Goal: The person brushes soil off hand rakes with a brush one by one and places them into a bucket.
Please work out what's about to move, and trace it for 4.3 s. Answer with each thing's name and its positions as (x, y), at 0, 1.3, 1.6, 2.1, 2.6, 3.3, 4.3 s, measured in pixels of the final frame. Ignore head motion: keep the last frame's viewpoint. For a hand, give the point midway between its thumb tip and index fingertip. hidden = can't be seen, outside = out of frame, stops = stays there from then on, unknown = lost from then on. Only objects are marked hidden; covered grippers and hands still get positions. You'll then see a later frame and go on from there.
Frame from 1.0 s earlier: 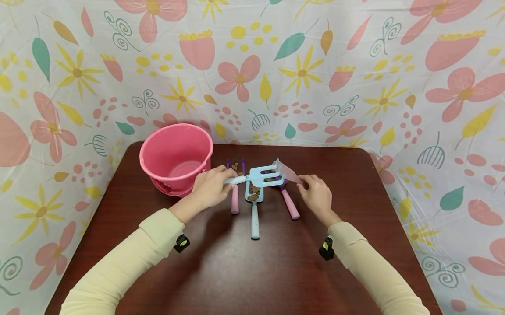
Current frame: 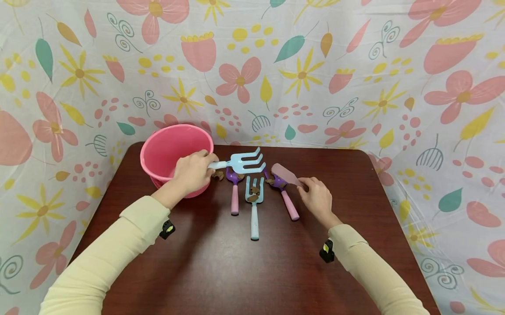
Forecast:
light blue hand rake: (230, 163) (196, 143) (187, 140) (178, 139) (175, 143) (176, 151) (177, 162)
left hand: (223, 167) (188, 149) (178, 145) (169, 143) (167, 146) (169, 151) (174, 159)

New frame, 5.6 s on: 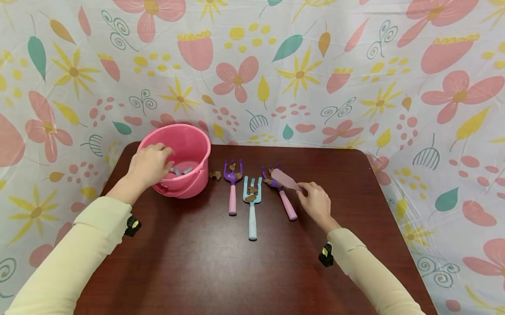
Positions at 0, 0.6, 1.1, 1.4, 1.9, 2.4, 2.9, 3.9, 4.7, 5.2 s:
left hand: (180, 158) (211, 167) (231, 177) (237, 183) (245, 189) (245, 189) (246, 192) (244, 196) (241, 194) (240, 195)

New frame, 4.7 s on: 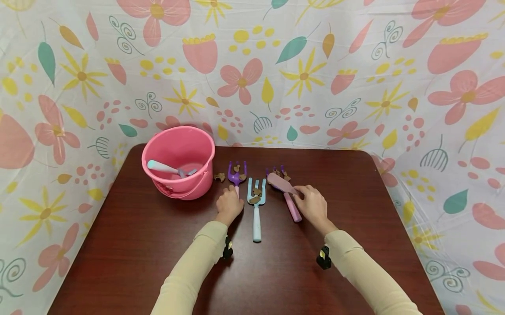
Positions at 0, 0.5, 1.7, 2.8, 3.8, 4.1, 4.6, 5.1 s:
purple hand rake with pink handle: (237, 186) (236, 186) (229, 186) (237, 187) (245, 191) stops
pink brush: (285, 186) (284, 187) (284, 185) (277, 183) (265, 187) (264, 190) (266, 189) (268, 188)
left hand: (245, 195) (244, 197) (234, 198) (238, 198) (245, 199) stops
right hand: (302, 191) (301, 193) (301, 191) (294, 189) (284, 192) (283, 193) (285, 194) (288, 193)

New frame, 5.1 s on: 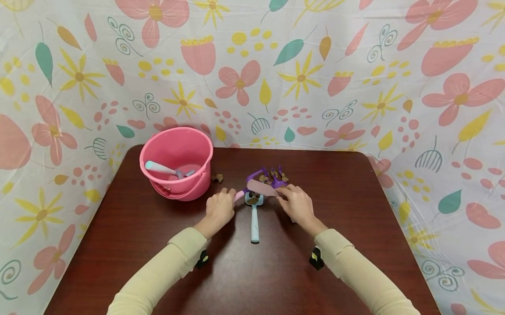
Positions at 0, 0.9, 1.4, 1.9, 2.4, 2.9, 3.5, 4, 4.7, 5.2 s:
pink brush: (266, 189) (272, 190) (275, 190) (273, 188) (267, 189) (271, 191) (276, 189) (284, 189) (277, 185) (267, 188)
right hand: (285, 194) (292, 193) (294, 195) (292, 191) (287, 194) (291, 193) (295, 192) (304, 192) (296, 190) (285, 191)

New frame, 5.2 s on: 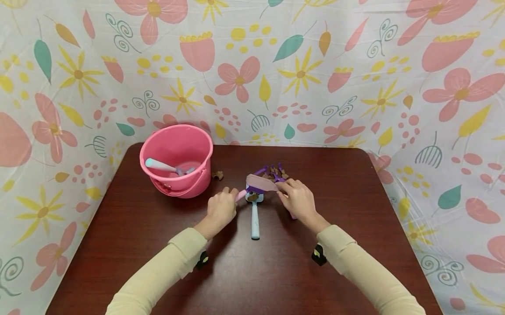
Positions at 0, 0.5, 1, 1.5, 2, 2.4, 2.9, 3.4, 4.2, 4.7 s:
pink brush: (267, 185) (269, 184) (275, 185) (281, 183) (288, 184) (290, 184) (280, 185) (266, 191) (272, 186) (279, 182)
right hand: (285, 188) (288, 188) (294, 190) (300, 188) (307, 188) (310, 188) (299, 189) (285, 195) (291, 192) (296, 188)

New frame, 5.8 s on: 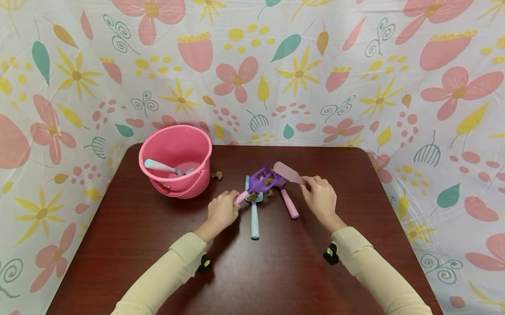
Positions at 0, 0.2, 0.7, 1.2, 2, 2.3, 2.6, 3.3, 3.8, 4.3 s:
pink brush: (292, 176) (292, 176) (293, 176) (292, 175) (287, 175) (281, 177) (275, 180) (265, 183) (263, 184) (269, 181)
left hand: (247, 200) (249, 201) (252, 202) (256, 201) (259, 201) stops
right hand: (311, 181) (311, 181) (312, 182) (311, 182) (304, 181) (298, 183) (293, 186) (283, 188) (281, 189) (285, 187)

